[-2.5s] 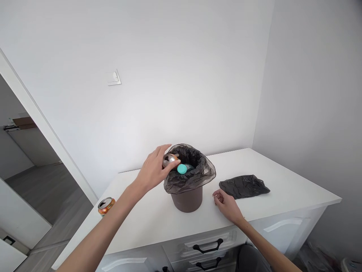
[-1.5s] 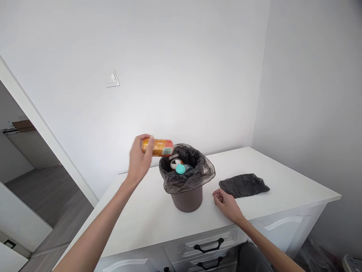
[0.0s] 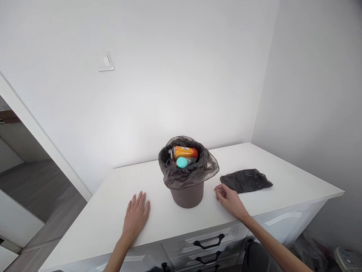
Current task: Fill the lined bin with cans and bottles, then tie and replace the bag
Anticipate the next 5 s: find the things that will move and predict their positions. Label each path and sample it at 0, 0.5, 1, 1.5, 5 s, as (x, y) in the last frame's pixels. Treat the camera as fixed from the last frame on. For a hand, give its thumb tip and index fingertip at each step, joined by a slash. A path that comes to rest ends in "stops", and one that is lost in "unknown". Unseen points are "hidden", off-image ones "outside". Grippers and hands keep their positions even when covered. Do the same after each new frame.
black trash bag with cans and bottles: (189, 168) (189, 168) (188, 167) (183, 150) (154, 211)
left hand: (149, 203)/(145, 194) (148, 203)/(145, 193) (152, 177)/(156, 179) (156, 144)/(148, 135) (62, 201)/(47, 204)
right hand: (217, 192)/(215, 192) (216, 191)/(215, 192) (215, 158)/(209, 165) (205, 132)/(208, 119) unknown

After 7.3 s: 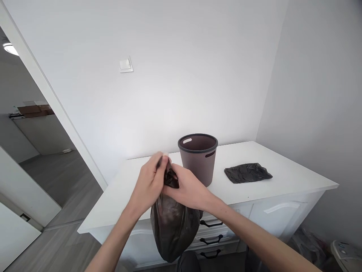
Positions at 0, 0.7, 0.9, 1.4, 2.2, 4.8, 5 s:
black trash bag with cans and bottles: (174, 219) (175, 204) (182, 205) (205, 212) (251, 232) (227, 231) (215, 234)
left hand: (167, 155)/(166, 172) (154, 170)/(155, 169) (155, 171)/(157, 169) (178, 174)/(168, 183) (234, 203)/(230, 213) (203, 199)/(201, 203) (200, 199)/(200, 215)
right hand: (161, 187)/(164, 177) (194, 153)/(196, 163) (213, 151)/(217, 156) (230, 156)/(225, 161) (227, 183)/(210, 169) (201, 173)/(201, 186) (200, 179)/(209, 211)

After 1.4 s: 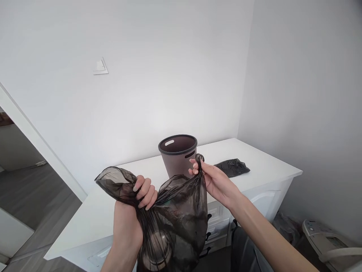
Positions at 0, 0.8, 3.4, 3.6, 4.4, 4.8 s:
black trash bag with cans and bottles: (173, 221) (212, 237) (194, 237) (181, 243) (162, 241) (164, 233)
left hand: (145, 183)/(135, 194) (201, 207)/(198, 218) (175, 206)/(173, 210) (171, 207)/(171, 224) (159, 205)/(160, 210) (154, 197)/(156, 199)
right hand: (199, 159)/(197, 164) (189, 189)/(179, 175) (166, 181)/(168, 194) (162, 188)/(173, 221) (149, 199)/(153, 200) (167, 192)/(166, 190)

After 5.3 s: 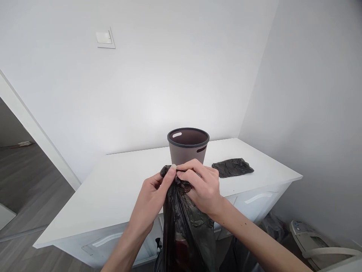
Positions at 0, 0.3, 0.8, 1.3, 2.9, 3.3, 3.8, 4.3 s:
black trash bag with cans and bottles: (187, 227) (184, 225) (179, 229) (194, 253) (221, 147) stops
left hand: (173, 169)/(179, 179) (166, 161)/(173, 163) (140, 168)/(146, 175) (178, 189)/(189, 201) (160, 191)/(159, 197) stops
right hand: (187, 172)/(180, 182) (188, 172)/(182, 177) (210, 197)/(213, 204) (180, 213)/(187, 222) (227, 148)/(230, 146) (223, 172)/(225, 166) (223, 176)/(225, 169) (222, 175)/(224, 168)

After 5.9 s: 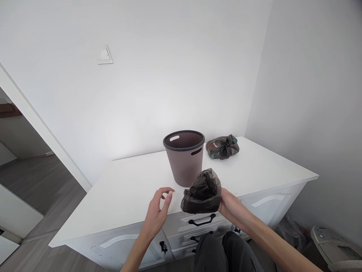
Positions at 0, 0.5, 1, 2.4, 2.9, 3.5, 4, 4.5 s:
empty black trash bag: (202, 193) (204, 211) (180, 193) (148, 218) (168, 240) (192, 211) (199, 203) (194, 200)
left hand: (170, 194)/(172, 194) (179, 196)/(179, 204) (173, 201)/(169, 210) outside (166, 248)/(176, 246) (186, 231)/(188, 227) (185, 220)/(181, 200) (178, 214)/(175, 195)
right hand: (210, 186)/(203, 191) (214, 175)/(201, 175) (183, 213)/(184, 205) (164, 197)/(179, 207) (180, 183)/(190, 192) (207, 172)/(215, 182) (217, 170)/(222, 177) (211, 174)/(215, 180)

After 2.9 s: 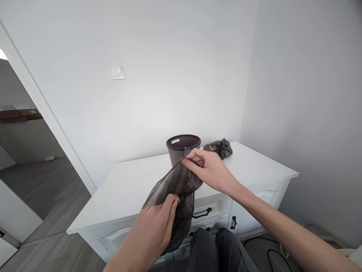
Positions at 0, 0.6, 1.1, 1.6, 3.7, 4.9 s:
empty black trash bag: (174, 198) (190, 184) (195, 181) (191, 180) hidden (178, 136)
left hand: (172, 205)/(179, 208) (186, 200)/(187, 201) (185, 194)/(182, 184) (180, 192)/(177, 181) unknown
right hand: (182, 160)/(188, 168) (199, 155)/(205, 162) (206, 154)/(210, 160) (203, 158)/(206, 163) unknown

